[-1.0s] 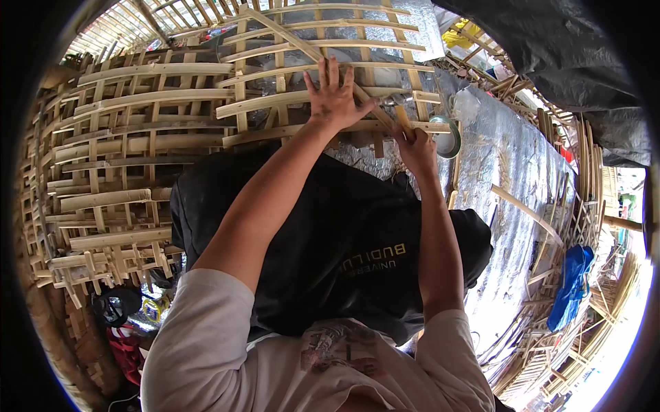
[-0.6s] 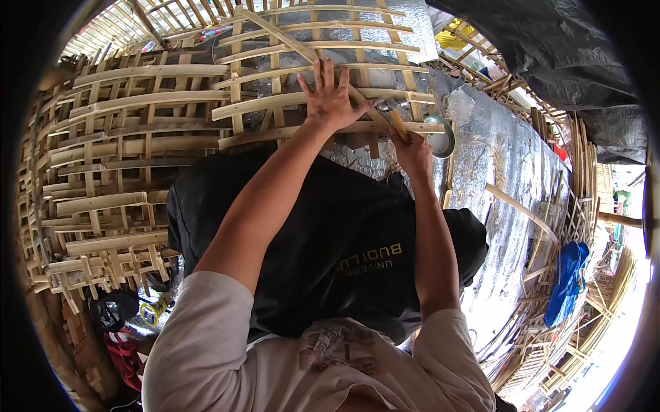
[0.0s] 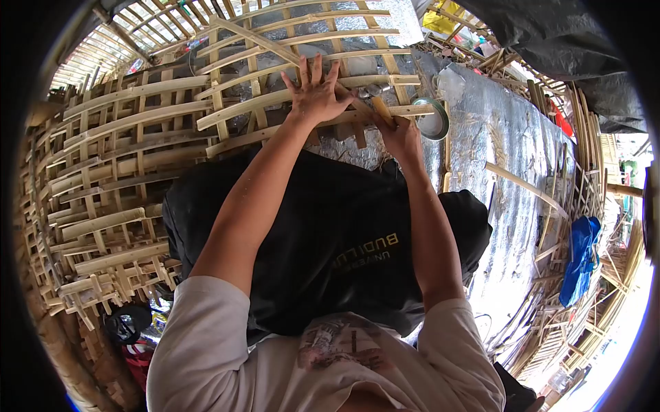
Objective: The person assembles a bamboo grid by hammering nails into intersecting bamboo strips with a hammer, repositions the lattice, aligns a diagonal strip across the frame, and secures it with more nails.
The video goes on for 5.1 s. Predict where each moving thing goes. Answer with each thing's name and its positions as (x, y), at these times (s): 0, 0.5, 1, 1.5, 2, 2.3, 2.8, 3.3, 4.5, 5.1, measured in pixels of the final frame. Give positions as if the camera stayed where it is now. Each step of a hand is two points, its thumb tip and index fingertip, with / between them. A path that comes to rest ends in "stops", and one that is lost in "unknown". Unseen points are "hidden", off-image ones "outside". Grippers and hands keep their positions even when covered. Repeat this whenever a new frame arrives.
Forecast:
hammer with wooden handle: (384, 112) (387, 150) (363, 260) (375, 266) stops
right hand: (375, 116)/(386, 116) (383, 167)/(400, 167) (355, 272)/(367, 259) (432, 125)/(440, 120) (423, 118)/(427, 106) (427, 117)/(425, 110) (433, 119)/(430, 115) (435, 118)/(437, 117) (436, 125)/(436, 120) (440, 122)/(438, 120)

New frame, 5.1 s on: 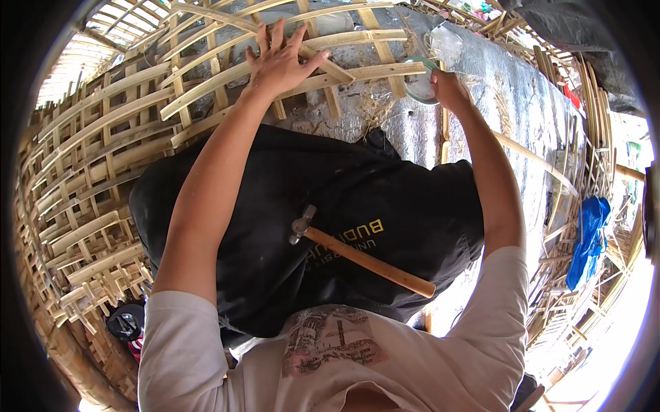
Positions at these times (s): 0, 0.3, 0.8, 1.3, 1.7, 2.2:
small metal nail: hidden hidden (462, 37) (332, 62) (339, 69) (341, 72)
right hand: (435, 84)/(433, 82) (451, 75)/(451, 69) (465, 41)/(466, 35) (339, 63)/(338, 56) (342, 67)/(342, 60) (343, 67)/(343, 64)

